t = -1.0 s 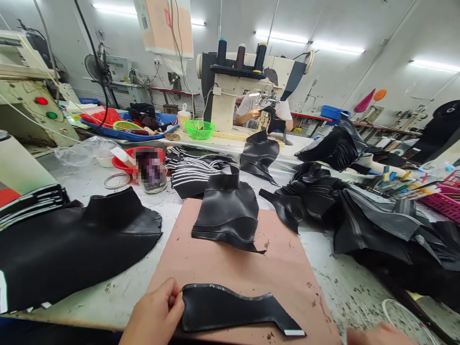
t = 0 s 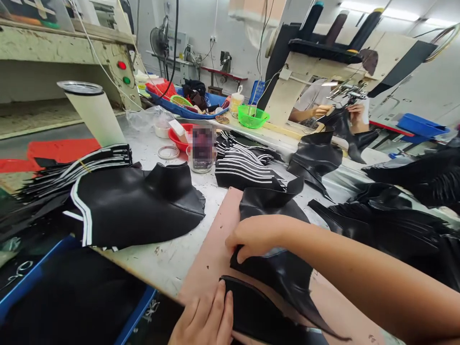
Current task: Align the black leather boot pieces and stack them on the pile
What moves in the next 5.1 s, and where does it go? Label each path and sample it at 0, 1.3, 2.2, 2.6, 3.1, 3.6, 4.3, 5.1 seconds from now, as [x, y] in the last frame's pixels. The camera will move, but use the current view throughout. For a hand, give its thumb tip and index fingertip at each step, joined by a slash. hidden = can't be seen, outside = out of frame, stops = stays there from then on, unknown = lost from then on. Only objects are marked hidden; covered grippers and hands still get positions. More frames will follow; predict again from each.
black leather strip with taped edge: [264, 318] [263, 335] [278, 343] [276, 340] [276, 338] [274, 337] outside outside
large seamed black leather boot panel: [275, 230] [272, 255] [276, 244] [282, 251] [286, 248] [286, 245] [281, 262] [286, 251]
left hand: [224, 319]/[232, 296] [240, 332]/[238, 305] outside/[242, 305] outside/[253, 290] outside/[266, 293] outside/[270, 300] outside/[267, 301] outside/[280, 304]
right hand: [241, 257]/[234, 258] [232, 278]/[233, 276] [315, 315]/[291, 300] [312, 335]/[298, 324] outside/[310, 344] outside/[301, 335] unknown

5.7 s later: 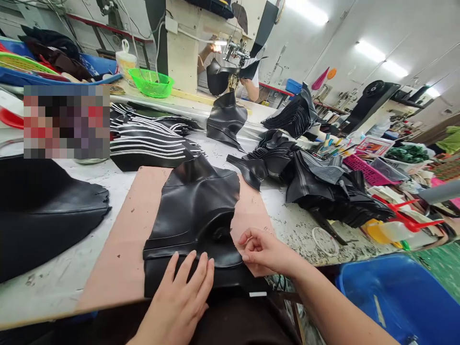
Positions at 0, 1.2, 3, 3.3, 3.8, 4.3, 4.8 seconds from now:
black leather strip with taped edge: [224, 278] [231, 281] [226, 137] [223, 146] [223, 146] hidden hidden
large seamed black leather boot panel: [195, 213] [194, 213] [226, 105] [221, 121] [221, 121] [221, 121] hidden
curved black leather heel piece: [249, 171] [249, 171] [249, 171] [243, 176] [242, 196] [240, 232] [246, 235]
left hand: [211, 299]/[217, 265] [221, 287]/[228, 268] unknown
right hand: [242, 258]/[241, 246] [245, 261]/[244, 253] [245, 83]/[247, 76] [221, 152]/[222, 152] unknown

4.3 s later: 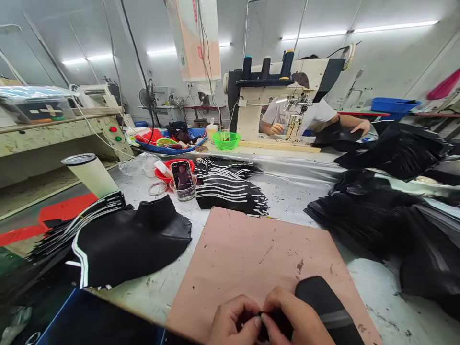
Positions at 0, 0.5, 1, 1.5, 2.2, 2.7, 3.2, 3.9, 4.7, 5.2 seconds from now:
curved black leather heel piece: [320, 309] [330, 319] [326, 312] [330, 264] [359, 264] [359, 264] [359, 264] [359, 264] [341, 255] [285, 309]
black leather strip with taped edge: hidden hidden hidden hidden [260, 269] outside outside [284, 334] [265, 334] [266, 338]
left hand: [269, 320]/[263, 324] [268, 335]/[273, 334] [264, 317]/[259, 319] [204, 202]/[200, 199] [255, 263]/[251, 266] [270, 340]/[258, 342] [254, 334]/outside [235, 298]/[236, 305] [223, 313]/[234, 306] [237, 344]/[235, 314]
right hand: [271, 314]/[266, 321] [275, 318]/[267, 328] [272, 319]/[266, 311] [347, 264]/[340, 277] [262, 264]/[251, 259] [267, 332]/[261, 337] [262, 325]/[256, 339] [332, 306]/[331, 328] [326, 253]/[314, 251] [239, 284]/[247, 289]

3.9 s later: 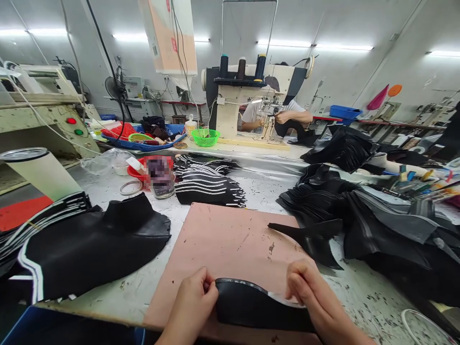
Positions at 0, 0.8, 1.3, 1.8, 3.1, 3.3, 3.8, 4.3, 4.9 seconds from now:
curved black leather heel piece: [315, 241] [302, 236] [257, 286] [252, 288] [261, 295] [261, 280] stops
black leather strip with taped edge: [255, 307] [240, 312] [241, 316] [240, 317] [239, 326] [248, 327] [254, 322] [259, 322] [273, 322]
left hand: [213, 286]/[214, 292] [201, 302]/[212, 294] [215, 327]/[213, 301] [215, 332]/[215, 300] outside/[222, 288] outside/[222, 286] [228, 341]/[231, 286] outside/[240, 290] outside/[263, 299]
right hand: [291, 274]/[291, 293] [290, 235]/[281, 235] [216, 273]/[224, 276] [214, 277]/[219, 283] [279, 290]/[256, 302] [262, 286]/[258, 265] [264, 285]/[258, 265] [269, 279]/[261, 260] [273, 283]/[277, 268]

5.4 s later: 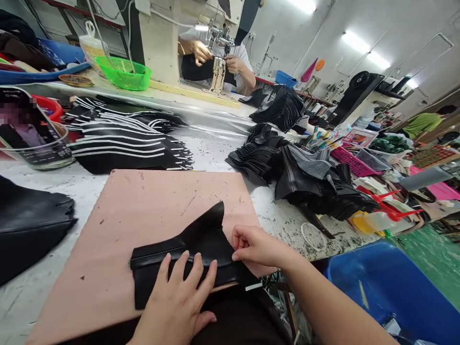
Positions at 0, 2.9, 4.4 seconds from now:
curved black leather heel piece: [205, 241] [130, 265] [130, 265]
black leather strip with taped edge: [219, 275] [122, 262] [122, 262]
large black leather panel with taped edge: [25, 225] [166, 193] [183, 203]
right hand: [233, 258]/[237, 249] [135, 229]/[131, 238] [149, 248]/[138, 255]

